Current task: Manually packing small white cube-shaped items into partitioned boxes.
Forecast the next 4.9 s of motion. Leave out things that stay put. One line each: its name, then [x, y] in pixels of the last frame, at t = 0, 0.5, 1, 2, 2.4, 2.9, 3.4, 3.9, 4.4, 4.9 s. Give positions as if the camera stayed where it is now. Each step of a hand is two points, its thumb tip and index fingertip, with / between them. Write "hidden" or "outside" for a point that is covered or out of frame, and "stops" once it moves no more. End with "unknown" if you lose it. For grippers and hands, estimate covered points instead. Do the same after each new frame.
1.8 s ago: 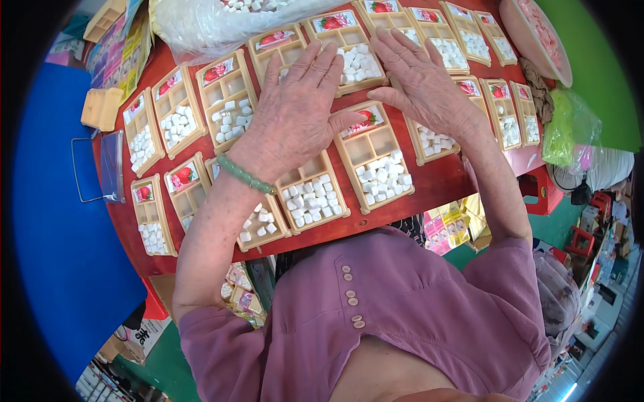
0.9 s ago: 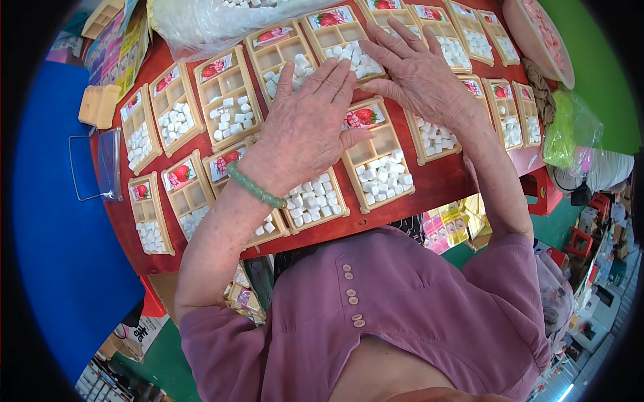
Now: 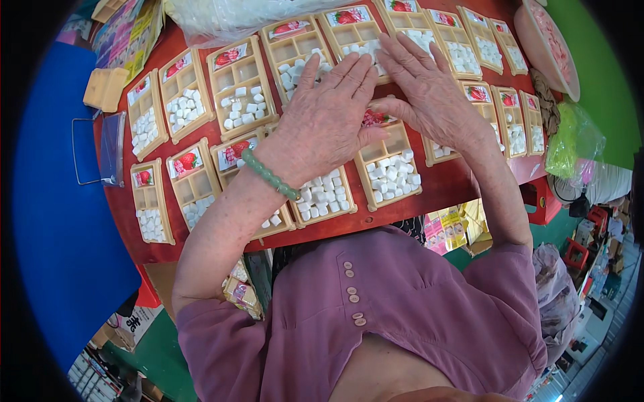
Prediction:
left hand: [378, 130]/[372, 67] [322, 129]/[302, 70] [322, 120]/[304, 62] [311, 134]/[292, 71] [315, 138]/[292, 75] [322, 141]/[301, 75] [320, 137]/[302, 74] [316, 149]/[289, 85] [307, 142]/[278, 72] [281, 192]/[243, 132]
right hand: [376, 107]/[382, 49] [335, 110]/[327, 50] [332, 110]/[324, 47] [330, 130]/[316, 69] [329, 135]/[313, 78] [332, 130]/[320, 66] [334, 123]/[324, 58] [342, 139]/[333, 68] [337, 126]/[325, 75] [330, 83]/[330, 75]

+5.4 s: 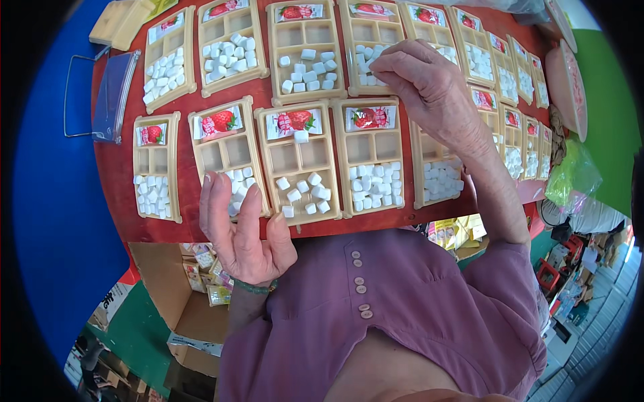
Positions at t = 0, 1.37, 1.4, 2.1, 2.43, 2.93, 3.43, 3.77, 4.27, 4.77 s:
right hand: [385, 74]/[381, 64] [385, 72]/[381, 63] [386, 72]/[382, 63] [366, 132]/[368, 51] [385, 122]/[397, 33] [389, 111]/[408, 32] [366, 126]/[382, 40] [324, 135]/[331, 51] outside outside

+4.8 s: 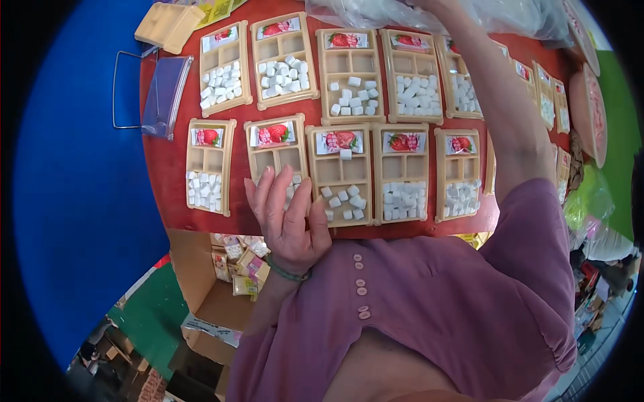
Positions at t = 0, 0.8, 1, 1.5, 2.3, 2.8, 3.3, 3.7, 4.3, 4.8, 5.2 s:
handful of white cubes: hidden hidden [377, 53] [350, 66] [347, 96] hidden hidden hidden hidden hidden hidden
right hand: outside outside outside/[343, 6] outside/[334, 30] outside outside [362, 72]/[356, 63] [372, 70]/[371, 63] [363, 103]/[352, 67] [361, 142]/[347, 77] [365, 140]/[351, 84]

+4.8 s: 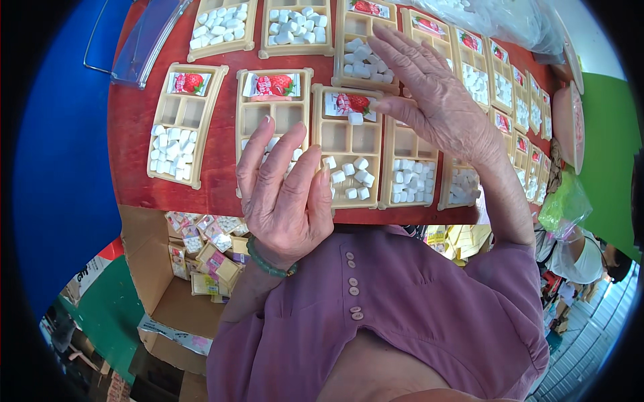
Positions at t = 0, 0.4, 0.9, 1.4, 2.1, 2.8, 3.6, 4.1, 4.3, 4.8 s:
right hand: [374, 113]/[369, 41] [375, 114]/[370, 51] [373, 113]/[371, 55] [365, 141]/[361, 60] unknown

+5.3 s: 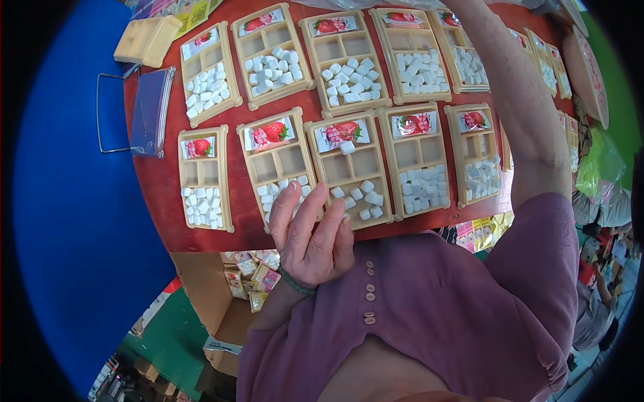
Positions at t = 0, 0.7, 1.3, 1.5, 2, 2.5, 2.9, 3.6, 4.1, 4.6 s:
few white cubes: hidden hidden hidden hidden [354, 89] [361, 84] [369, 86] [373, 76] [376, 69] hidden
left hand: [344, 219]/[338, 199] [336, 207]/[330, 188] [339, 203]/[333, 186] [341, 203]/[335, 186] [345, 207]/[337, 188] stops
right hand: outside outside outside outside [360, 89]/[355, 82] [363, 85]/[349, 77] [365, 87]/[356, 78] [371, 97]/[352, 96] [376, 75]/[367, 64] [368, 74]/[362, 69]

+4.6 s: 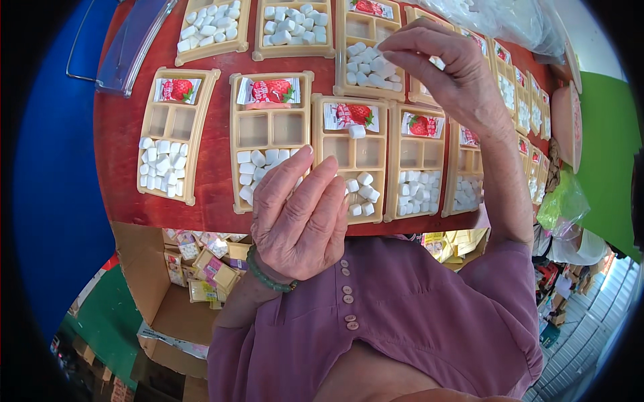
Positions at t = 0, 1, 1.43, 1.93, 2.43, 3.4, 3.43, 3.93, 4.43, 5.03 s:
handful of white cubes: hidden hidden hidden outside outside [241, 191] [242, 195] [253, 227] [239, 230] [233, 233]
left hand: [334, 198]/[338, 176] [338, 196]/[340, 176] [326, 200]/[332, 183] [336, 196]/[339, 177] [342, 192]/[350, 150] [208, 151]/[248, 131] [212, 154]/[251, 137] [234, 186]/[267, 178] [216, 190]/[249, 186] [210, 199]/[240, 191]
right hand: [393, 62]/[387, 56] [394, 77]/[388, 68] outside outside outside [311, 93]/[301, 19] [310, 94]/[300, 21] [296, 108]/[278, 28] unknown

